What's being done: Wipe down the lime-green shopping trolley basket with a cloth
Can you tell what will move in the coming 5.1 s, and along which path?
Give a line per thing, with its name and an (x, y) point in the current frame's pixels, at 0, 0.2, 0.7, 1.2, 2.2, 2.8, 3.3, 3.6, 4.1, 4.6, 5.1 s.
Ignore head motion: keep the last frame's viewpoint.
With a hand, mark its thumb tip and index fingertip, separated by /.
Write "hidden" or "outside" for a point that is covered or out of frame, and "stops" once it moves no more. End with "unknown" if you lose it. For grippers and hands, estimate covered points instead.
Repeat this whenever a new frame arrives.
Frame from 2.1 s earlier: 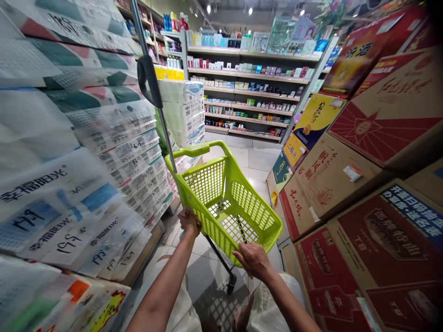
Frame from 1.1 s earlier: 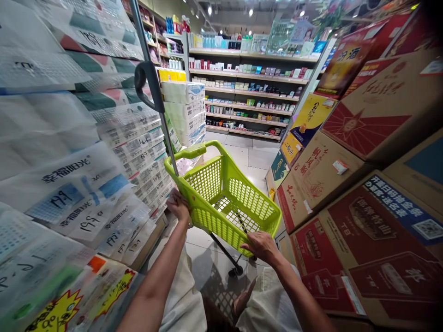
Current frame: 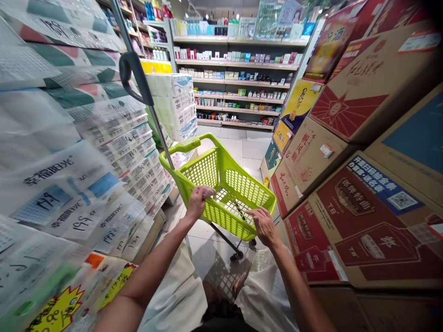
lime-green shopping trolley: (220, 191) (219, 188) (220, 185) (221, 185) (219, 187) (218, 185) (219, 186) (219, 186) (219, 187) (221, 182) (222, 179)
small pinkish-grey cloth: (206, 193) (220, 203) (235, 212) (245, 216) (209, 195) (184, 175) (176, 184) (174, 180) (200, 198) (218, 208) (254, 213)
left hand: (201, 197)/(208, 190) (211, 202)/(217, 196) (231, 218)/(238, 210) (242, 225)/(252, 217) (204, 198)/(214, 191) (183, 180)/(189, 172) (178, 191)/(178, 184) (179, 190)/(181, 182) (194, 199)/(200, 193) (212, 210)/(220, 203) (253, 224)/(260, 219)
right hand: (255, 216)/(243, 210) (257, 216)/(244, 210) (273, 221)/(259, 213) (284, 223)/(267, 214) (246, 209)/(235, 208) (225, 213)/(225, 211) (225, 216)/(228, 214) (226, 216)/(228, 213) (237, 211)/(232, 210) (256, 210)/(248, 209) (285, 212)/(271, 209)

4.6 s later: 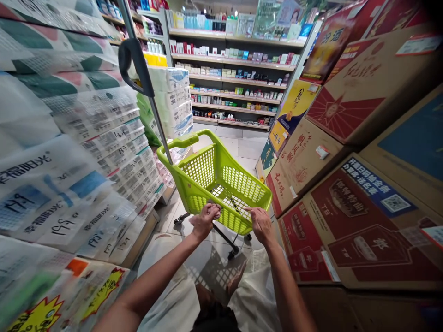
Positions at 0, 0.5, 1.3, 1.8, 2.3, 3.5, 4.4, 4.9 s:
lime-green shopping trolley: (217, 184) (218, 181) (217, 179) (216, 185) (217, 191) (226, 192) (239, 194) (245, 199)
small pinkish-grey cloth: (213, 211) (250, 216) (202, 206) (186, 213) (179, 207) (177, 202) (192, 202) (202, 201)
left hand: (207, 213)/(215, 206) (249, 227)/(256, 223) (206, 203)/(202, 204) (188, 205)/(186, 212) (177, 202)/(177, 209) (167, 190)/(171, 193) (208, 194)/(202, 194) (213, 211)/(215, 206)
right hand: (252, 213)/(244, 212) (282, 216)/(267, 212) (236, 210)/(238, 209) (242, 217)/(244, 216) (260, 213)/(257, 219) (232, 205)/(232, 208) (242, 203)/(235, 200) (239, 200)/(234, 209)

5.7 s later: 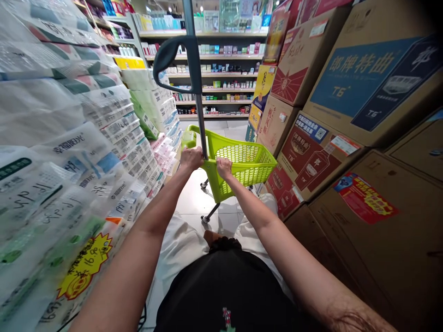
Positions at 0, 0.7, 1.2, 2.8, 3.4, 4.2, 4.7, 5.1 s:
lime-green shopping trolley: (229, 162) (230, 165) (229, 164) (229, 167) (228, 164) (219, 165) (216, 164) (213, 164)
small pinkish-grey cloth: hidden hidden hidden (192, 178) (190, 171) (189, 165) (190, 162) (194, 157)
left hand: (203, 154)/(200, 154) (199, 158)/(198, 157) (199, 159)/(199, 157) (179, 161)/(187, 164) (188, 163)/(189, 159) (187, 163)/(183, 157) (197, 166)/(194, 159) (195, 161)/(199, 160)
right hand: (218, 158)/(216, 165) (217, 161)/(214, 168) (218, 162)/(215, 167) (222, 165)/(221, 173) (229, 162)/(230, 171) (231, 167)/(226, 174) (235, 166)/(232, 174) (233, 166)/(230, 174)

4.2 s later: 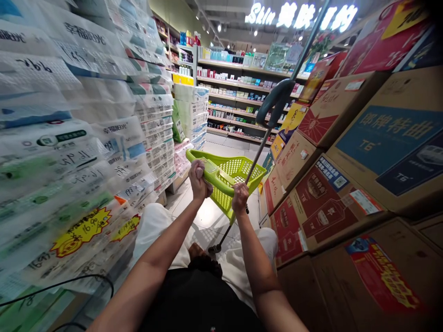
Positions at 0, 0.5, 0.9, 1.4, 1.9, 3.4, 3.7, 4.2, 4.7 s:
small pinkish-grey cloth: (200, 172) (201, 170) (206, 167) (206, 161) (215, 165) (199, 178) (194, 184) (187, 179) (188, 180)
left hand: (199, 170)/(198, 164) (206, 175)/(206, 169) (206, 170)/(210, 171) (207, 163)/(210, 162) (220, 169)/(216, 171) (197, 173)/(196, 169) (192, 178)/(187, 177) stops

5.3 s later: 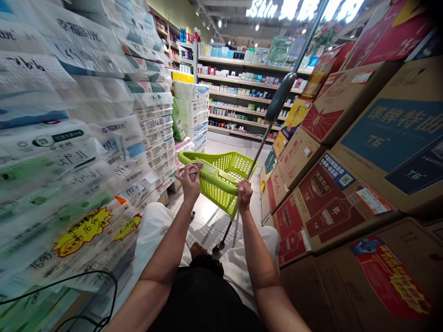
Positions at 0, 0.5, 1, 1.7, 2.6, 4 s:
lime-green shopping trolley: (219, 178) (220, 177) (222, 178) (223, 175) (225, 177) (229, 179)
small pinkish-grey cloth: (192, 171) (186, 162) (186, 168) (192, 160) (188, 179) (208, 189)
left hand: (198, 171)/(196, 168) (195, 164)/(189, 160) (193, 167)/(189, 165) (200, 164)/(197, 165) (192, 176)/(188, 176) (214, 187)/(214, 181)
right hand: (242, 185)/(236, 191) (241, 185)/(238, 192) (253, 183)/(249, 190) (244, 177)/(242, 180) (250, 180)/(249, 184) (242, 180)/(238, 181)

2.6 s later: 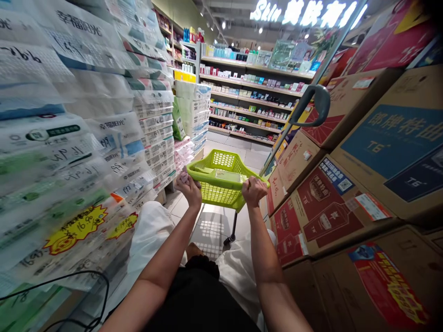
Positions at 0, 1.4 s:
small pinkish-grey cloth: (186, 180) (205, 191)
left hand: (189, 177)/(185, 176) (211, 189)/(212, 182)
right hand: (248, 183)/(247, 186) (240, 183)/(236, 183)

